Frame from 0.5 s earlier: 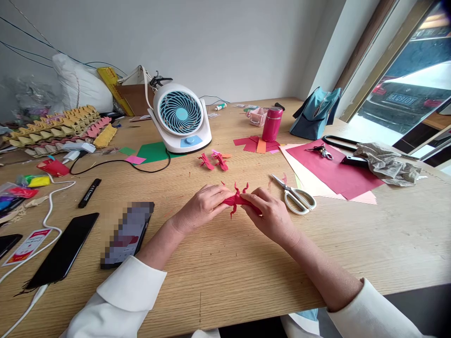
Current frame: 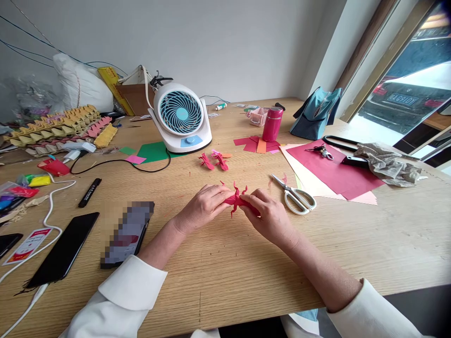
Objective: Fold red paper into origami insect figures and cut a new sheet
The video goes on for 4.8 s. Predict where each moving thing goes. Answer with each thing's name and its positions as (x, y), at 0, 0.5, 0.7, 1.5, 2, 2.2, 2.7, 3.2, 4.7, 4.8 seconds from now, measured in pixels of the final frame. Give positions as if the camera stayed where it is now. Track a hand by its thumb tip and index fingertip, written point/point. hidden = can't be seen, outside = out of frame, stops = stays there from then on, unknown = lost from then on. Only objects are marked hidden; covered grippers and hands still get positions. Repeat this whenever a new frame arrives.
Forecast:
left hand: (229, 202)/(236, 197) (229, 203)/(239, 197) (230, 204)/(239, 198) (233, 204)/(242, 197) (232, 207)/(240, 202) (232, 208)/(243, 203) (234, 207)/(242, 202) (232, 206)/(242, 201) stops

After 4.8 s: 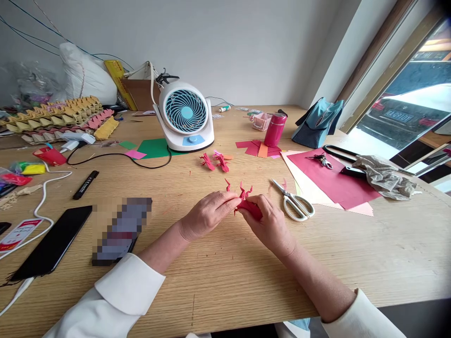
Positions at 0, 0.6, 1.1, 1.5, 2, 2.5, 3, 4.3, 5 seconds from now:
red origami insect: (245, 206) (242, 206) (241, 209) (239, 211) (239, 211) (238, 212) (237, 212) (236, 209) (234, 213)
left hand: (232, 208)/(244, 201) (232, 209)/(243, 205) (232, 211)/(242, 204) (232, 214)/(240, 206) (233, 213)/(240, 205) (232, 215)/(240, 206) (231, 216)/(238, 209) (231, 215)/(242, 211) (230, 217)/(240, 213)
right hand: (242, 209)/(244, 204) (240, 212)/(245, 206) (239, 217)/(246, 209) (238, 220)/(241, 212) (239, 218)/(240, 210) (238, 220)/(242, 211) (238, 218)/(241, 212) (242, 213)/(244, 210) (240, 216)/(238, 212)

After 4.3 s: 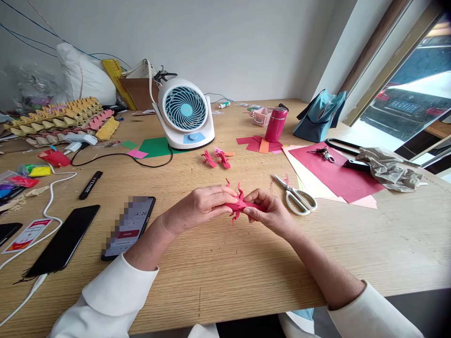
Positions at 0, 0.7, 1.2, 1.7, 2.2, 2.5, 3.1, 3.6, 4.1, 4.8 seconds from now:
left hand: (234, 210)/(244, 206) (233, 213)/(243, 209) (234, 213)/(243, 208) (235, 208)/(245, 203) (235, 210)/(244, 206) (237, 209)/(245, 204) (239, 208)/(245, 199) (239, 200)/(239, 200) (235, 200)/(236, 208) (237, 204)/(238, 207)

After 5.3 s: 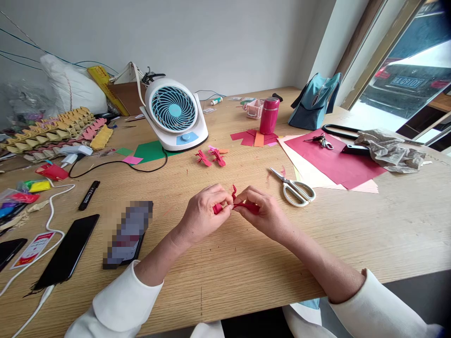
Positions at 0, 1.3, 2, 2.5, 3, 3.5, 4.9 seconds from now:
left hand: (229, 203)/(231, 209) (230, 205)/(237, 195) (229, 202)/(237, 193) (229, 203)/(235, 193) (228, 204)/(236, 195) stops
right hand: (238, 208)/(235, 207) (240, 197)/(240, 198) (238, 202)/(239, 197) (237, 206)/(240, 197) (236, 208)/(241, 201) (236, 207)/(245, 200) (236, 212)/(234, 200)

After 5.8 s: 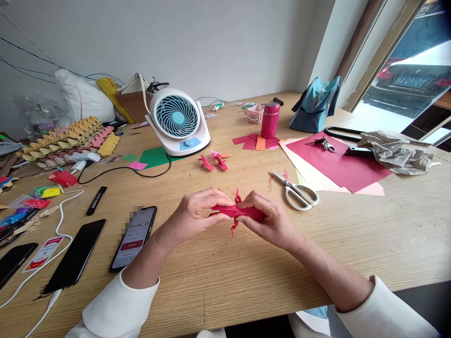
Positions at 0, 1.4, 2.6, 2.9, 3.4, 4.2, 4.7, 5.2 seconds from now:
red origami insect: (237, 211) (236, 208) (232, 211) (234, 199) (235, 197) (234, 200) (237, 199) (240, 183)
left hand: (232, 217)/(236, 209) (227, 211)/(234, 206) (223, 210)/(230, 204) (223, 201)/(222, 169) (231, 198)/(230, 200) (230, 200)/(233, 201) (232, 203)/(231, 197) (210, 203)/(215, 201)
right hand: (239, 219)/(239, 212) (237, 213)/(237, 207) (239, 208)/(237, 204) (240, 204)/(241, 196) (241, 200)/(250, 194) (240, 201)/(243, 197) (241, 209)/(243, 205) (244, 190)/(249, 188)

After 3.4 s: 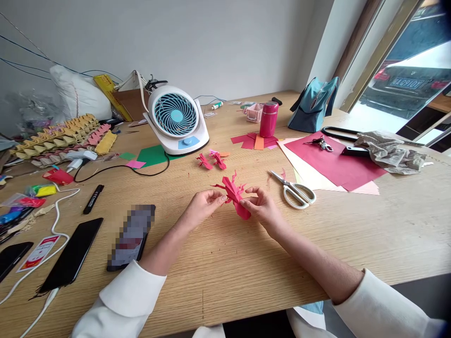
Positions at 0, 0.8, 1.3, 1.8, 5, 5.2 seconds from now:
red origami insect: (234, 195) (233, 197) (236, 197) (242, 181) (239, 150) (239, 150)
left hand: (229, 196)/(228, 199) (229, 199)/(231, 200) (230, 202)/(229, 196) (209, 202)/(213, 199) stops
right hand: (239, 198)/(248, 193) (238, 199)/(242, 195) (239, 207)/(241, 203) (242, 189)/(247, 186) (224, 215)/(221, 216) (280, 165)/(277, 160)

